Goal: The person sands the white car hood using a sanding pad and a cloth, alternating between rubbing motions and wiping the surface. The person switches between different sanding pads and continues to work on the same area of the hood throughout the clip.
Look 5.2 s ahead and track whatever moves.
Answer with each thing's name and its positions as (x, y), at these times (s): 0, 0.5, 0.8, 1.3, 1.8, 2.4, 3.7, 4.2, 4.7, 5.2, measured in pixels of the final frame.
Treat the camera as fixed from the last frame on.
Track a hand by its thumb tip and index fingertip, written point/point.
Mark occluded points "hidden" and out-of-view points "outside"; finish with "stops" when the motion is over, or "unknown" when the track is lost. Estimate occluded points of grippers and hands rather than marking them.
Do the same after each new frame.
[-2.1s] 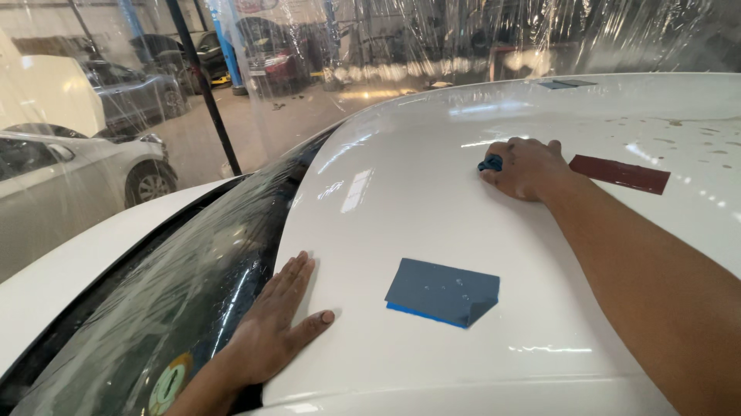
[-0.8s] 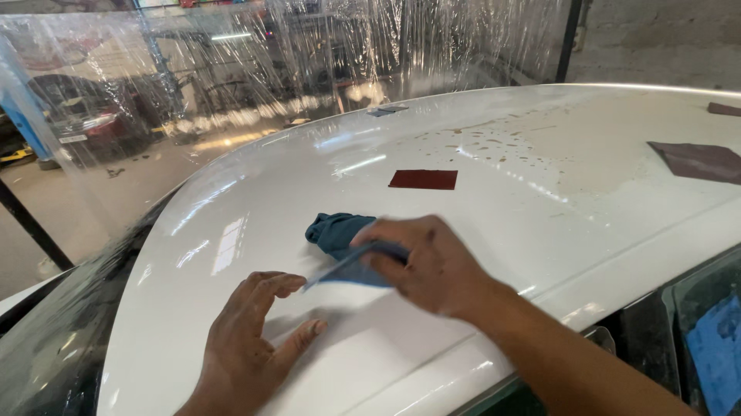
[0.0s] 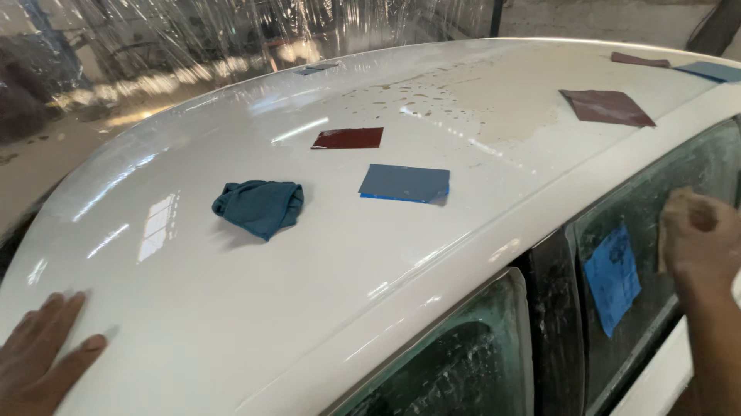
grey-brown sandpaper sheet: (671, 220) (541, 208) (440, 200) (211, 180) (191, 213) (155, 216) (200, 261) (208, 266) (221, 264) (181, 263)
left hand: (103, 388)/(120, 333) (82, 336)/(53, 302) (87, 325)/(50, 301) (166, 230)/(187, 224) (147, 246)/(136, 256) (99, 246)/(106, 235) (143, 246)/(155, 242) (140, 251)/(150, 243) (152, 255)/(163, 246) (116, 250)/(118, 239)

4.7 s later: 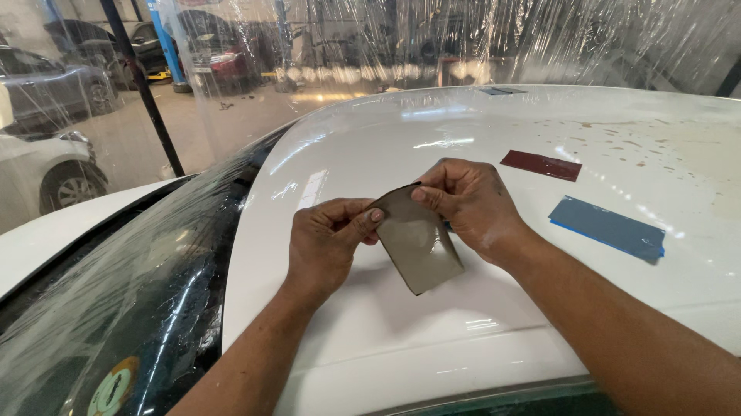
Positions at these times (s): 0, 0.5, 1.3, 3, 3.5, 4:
dark teal cloth: (472, 209) (472, 209) (472, 209) outside hidden hidden
grey-brown sandpaper sheet: (417, 239) (389, 226) (362, 199) hidden hidden hidden
left hand: (379, 212)/(383, 209) (358, 200)/(358, 192) (353, 190)/(357, 193) outside outside (418, 279)/(434, 246)
right hand: (413, 188)/(415, 195) (403, 218)/(416, 238) (411, 209)/(426, 200) outside outside outside

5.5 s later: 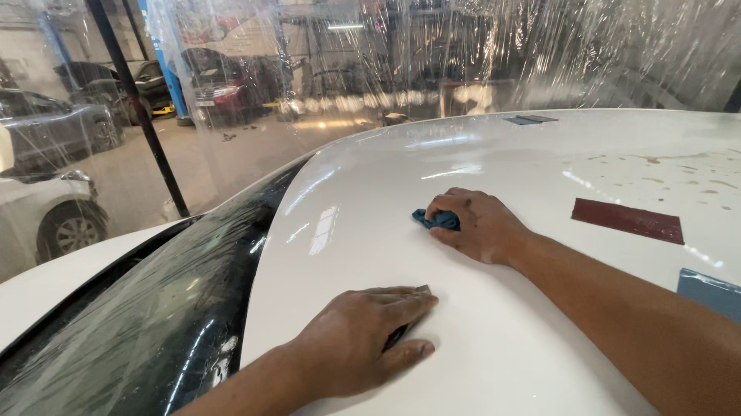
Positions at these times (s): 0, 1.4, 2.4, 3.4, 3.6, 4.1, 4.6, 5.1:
dark teal cloth: (438, 220) (490, 202) (488, 169) (495, 175) (512, 172) (511, 175) (499, 174) (500, 173)
grey-brown sandpaper sheet: (397, 333) hidden (370, 192) (434, 227) (450, 236) (379, 231) (318, 226) (288, 289)
left hand: (428, 349)/(426, 301) (403, 221)/(381, 191) (447, 207)/(420, 176) (460, 200)/(430, 173) (520, 324)/(513, 230) (409, 178)/(381, 169) (363, 268)/(362, 215) (334, 358)/(337, 275)
right hand: (434, 235)/(435, 221) (470, 209)/(490, 199) (473, 176)/(476, 170) (486, 179)/(499, 164) (499, 177)/(513, 162) (500, 179)/(514, 163) (491, 181)/(503, 169) (491, 181)/(501, 169)

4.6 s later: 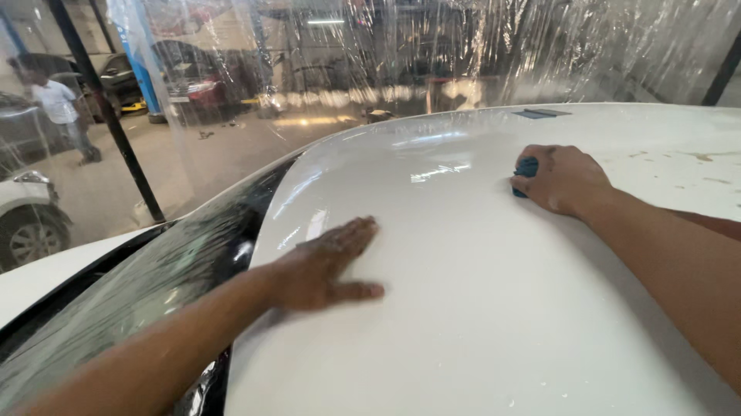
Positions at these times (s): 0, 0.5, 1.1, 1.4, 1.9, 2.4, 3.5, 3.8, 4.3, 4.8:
dark teal cloth: (524, 174) (524, 173) (495, 214) (509, 348) outside (676, 309) (657, 295) (654, 296) (658, 299) (666, 300)
grey-brown sandpaper sheet: (318, 243) (284, 326) (274, 344) outside outside (278, 353) (301, 318) outside outside (317, 387)
left hand: (377, 295)/(369, 226) outside/(345, 305) outside/(337, 296) outside outside (383, 399)/(353, 288) (372, 359)/(330, 271) outside outside/(437, 401) outside/(386, 354)
right hand: (516, 183)/(527, 169) (516, 183)/(525, 169) (471, 226)/(478, 214) (466, 380)/(477, 339) (668, 348)/(686, 337) (615, 296)/(628, 289) (606, 288)/(619, 285) (601, 290)/(614, 284) (604, 295)/(619, 289) (615, 297)/(627, 291)

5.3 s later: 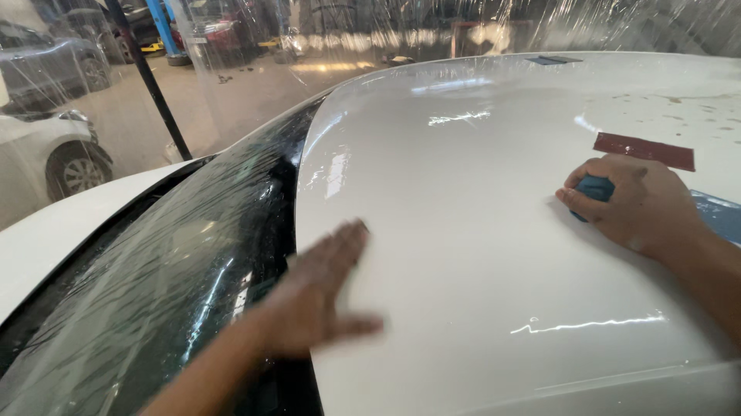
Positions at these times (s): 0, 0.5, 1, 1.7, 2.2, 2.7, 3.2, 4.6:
dark teal cloth: (593, 192) (590, 189) (585, 189) (584, 184) (565, 209) (416, 295) (416, 295) (443, 127)
grey-brown sandpaper sheet: (303, 262) (293, 235) (441, 333) (339, 208) (474, 217) (433, 185) (542, 147) (460, 161)
left hand: (381, 324)/(359, 236) (368, 264)/(339, 207) outside/(522, 363) (391, 231)/(360, 178) (457, 208)/(472, 194) (387, 173)/(374, 143) (446, 255)/(426, 175) (464, 136)/(444, 140)
right hand: (565, 195)/(578, 192) (558, 194)/(574, 191) (555, 195)/(568, 190) (554, 194)/(567, 180) (536, 200)/(542, 163) (458, 191)/(465, 189) (528, 160)/(543, 160) (420, 206)/(432, 180)

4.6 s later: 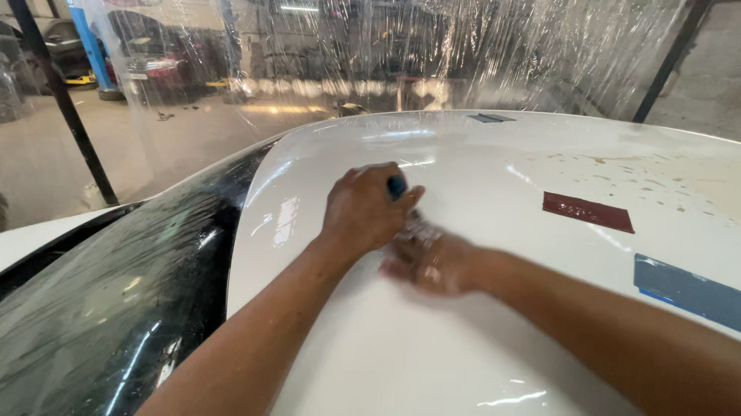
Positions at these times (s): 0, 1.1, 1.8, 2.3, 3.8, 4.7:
dark teal cloth: (396, 186) (368, 253) (319, 204) (453, 155) (263, 246) (260, 250)
grey-brown sandpaper sheet: (415, 220) (417, 199) (412, 200) hidden (382, 156) (388, 154)
left hand: (417, 196)/(397, 199) (390, 210)/(385, 225) (348, 211)/(339, 201) (483, 159)/(449, 180) (281, 253)/(262, 228) (277, 257)/(261, 228)
right hand: (375, 270)/(386, 239) (408, 190)/(399, 158) (428, 219)/(403, 202) (402, 221)/(415, 205) (337, 170)/(363, 180) (339, 174)/(366, 150)

